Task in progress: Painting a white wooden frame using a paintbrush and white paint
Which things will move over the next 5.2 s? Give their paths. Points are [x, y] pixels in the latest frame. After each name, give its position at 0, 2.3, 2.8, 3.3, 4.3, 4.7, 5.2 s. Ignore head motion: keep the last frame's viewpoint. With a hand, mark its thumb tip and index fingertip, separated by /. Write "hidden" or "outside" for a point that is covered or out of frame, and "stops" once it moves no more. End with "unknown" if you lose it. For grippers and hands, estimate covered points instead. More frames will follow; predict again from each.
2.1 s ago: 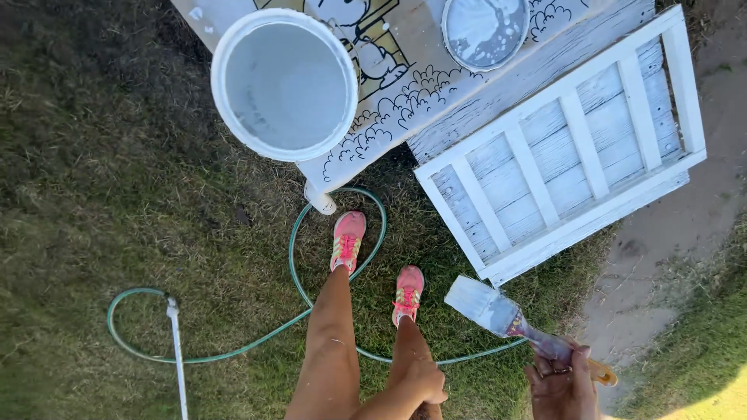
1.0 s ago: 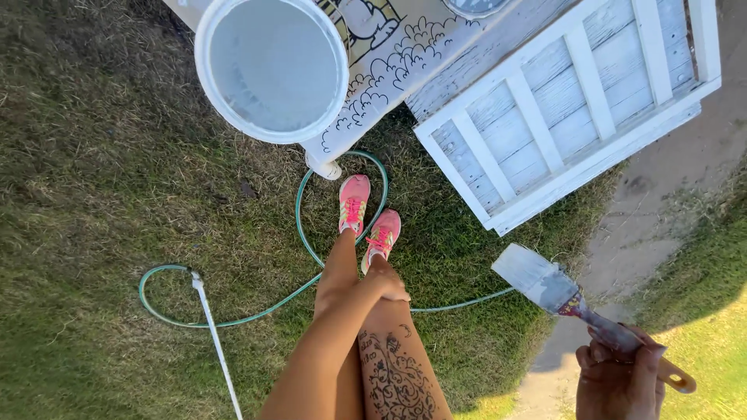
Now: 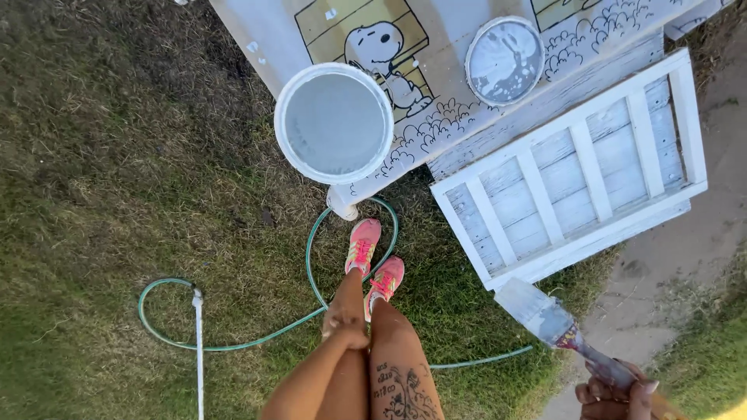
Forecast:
paintbrush with orange-tipped handle: [572, 338] hidden outside outside outside outside outside
white and yellow paint can: [334, 124] outside outside outside outside outside outside
left hand: [371, 345]/[359, 320] outside outside outside outside outside outside

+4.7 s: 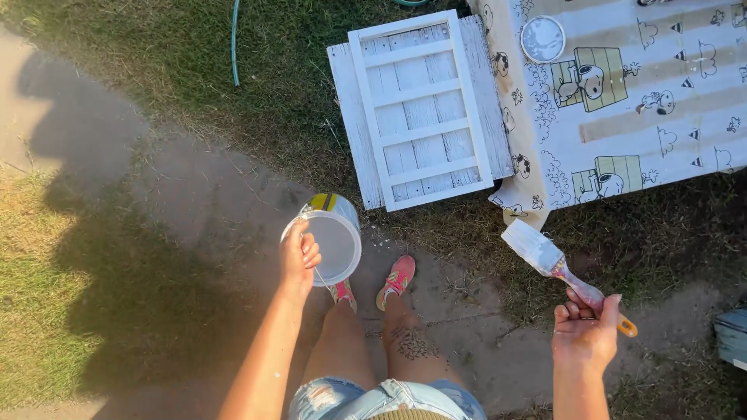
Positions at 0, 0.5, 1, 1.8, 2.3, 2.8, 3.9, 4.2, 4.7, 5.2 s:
paintbrush with orange-tipped handle: [559, 270] [479, 200] [453, 197] [402, 222] [365, 218] [366, 218] [360, 218] [370, 220] [374, 223] [390, 227]
white and yellow paint can: [324, 240] [354, 230] [374, 225] [367, 220] [365, 224] [365, 227] [364, 226] [364, 227] [364, 225] [372, 224]
left hand: [307, 223]/[303, 234] [361, 226]/[366, 235] [372, 220]/[375, 231] [364, 217]/[357, 218] [358, 215]/[357, 217] [359, 211]/[360, 211] [356, 208]/[356, 210] [354, 209]/[355, 211] [351, 205]/[351, 206] [364, 205]/[353, 212]
right hand: [618, 297]/[583, 296] [511, 210]/[492, 213] [471, 202]/[466, 203] [420, 226]/[417, 225] [366, 221]/[368, 220] [375, 216]/[375, 216] [359, 220]/[361, 219] [381, 221]/[380, 219] [387, 224]/[383, 224] [401, 234]/[398, 232]

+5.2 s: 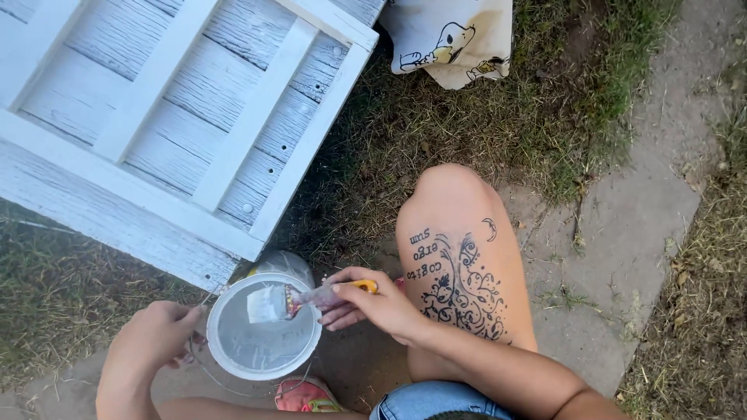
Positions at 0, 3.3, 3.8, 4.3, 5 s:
paintbrush with orange-tipped handle: [296, 300] [425, 98] [356, 190] [350, 191] [343, 229]
white and yellow paint can: [265, 320] hidden hidden [264, 339] [268, 324]
right hand: [334, 288]/[325, 288] [442, 119]/[437, 115] [384, 192]/[381, 191] [374, 204]/[372, 193] [374, 229]/[368, 216]

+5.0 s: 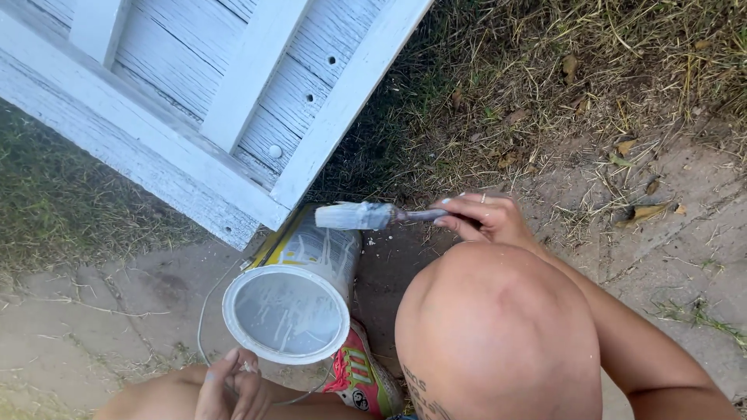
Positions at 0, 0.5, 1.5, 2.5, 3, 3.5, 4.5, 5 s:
paintbrush with orange-tipped handle: [394, 215] [381, 216] [413, 193] [336, 211] [334, 244] [243, 323] [138, 382] [163, 366]
white and yellow paint can: [292, 294] [292, 293] [278, 305] [278, 305] [277, 300] [268, 305] [321, 275] [321, 281]
left hand: [234, 351]/[258, 376] [248, 346]/[253, 393] [170, 384]/[133, 351] [230, 402]/[229, 358] [286, 405]/[292, 382] outside/[292, 406] [349, 387]/[350, 373] unknown
right hand: [440, 223]/[435, 203] [425, 220]/[423, 205] [455, 206]/[449, 189] [383, 214]/[368, 201] [405, 296]/[369, 247] [264, 336]/[256, 323] outside/[146, 394] [184, 391]/[171, 371]

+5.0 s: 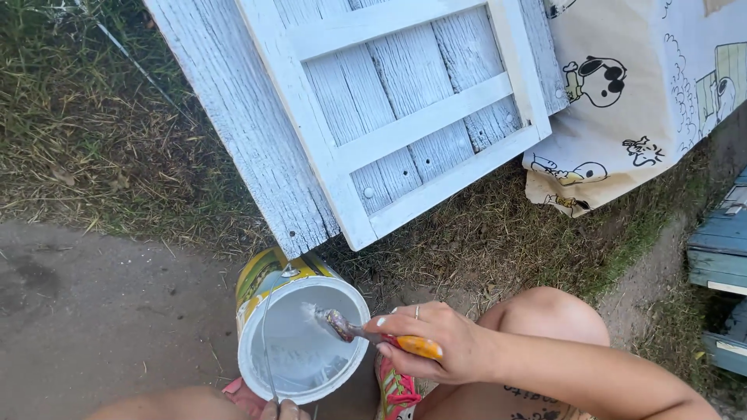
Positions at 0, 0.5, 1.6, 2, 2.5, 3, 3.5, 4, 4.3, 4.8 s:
paintbrush with orange-tipped handle: [345, 328] [366, 338] [464, 176] [462, 184] [533, 126] [478, 167] [536, 142] [516, 135] [510, 136] [472, 156]
right hand: [382, 350]/[367, 330] [430, 361]/[416, 342] [509, 200]/[480, 177] [518, 232]/[487, 192] [562, 172]/[554, 134] [510, 200]/[493, 172] [564, 163]/[547, 155] [553, 157]/[534, 145] [534, 162]/[522, 145] [515, 187]/[489, 172]

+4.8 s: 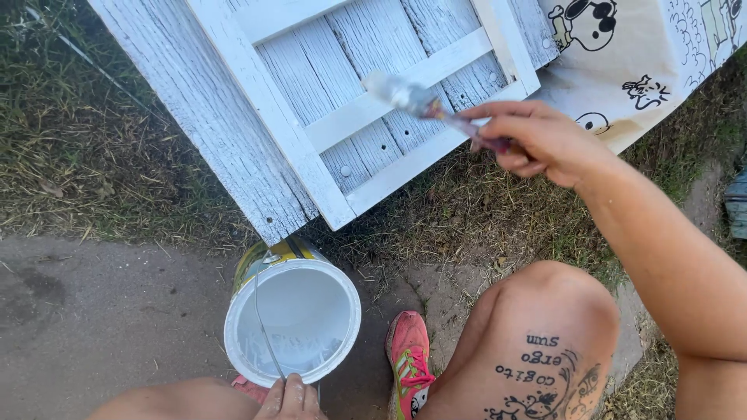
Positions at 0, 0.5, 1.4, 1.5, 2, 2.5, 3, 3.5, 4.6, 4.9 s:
paintbrush with orange-tipped handle: [433, 110] outside [406, 17] [384, 43] [435, 27] [357, 43] [403, 27] [306, 71] [436, 90] [434, 265]
left hand: [310, 399]/[304, 396] [310, 387]/[309, 390] [308, 387]/[304, 395] [310, 387]/[306, 395] [308, 390]/[308, 388] [310, 390]/[310, 388] [313, 397]/[306, 390] [323, 401]/[312, 384] [322, 405]/[311, 407] [326, 412]/[316, 410]
right hand: [483, 136]/[455, 125] [469, 16]/[478, 9] [415, 43]/[422, 26] [402, 70]/[398, 60] [455, 68]/[450, 32] [379, 82]/[372, 57] [423, 65]/[420, 37] [339, 108]/[327, 80] [468, 133]/[457, 100] [508, 294]/[479, 255]

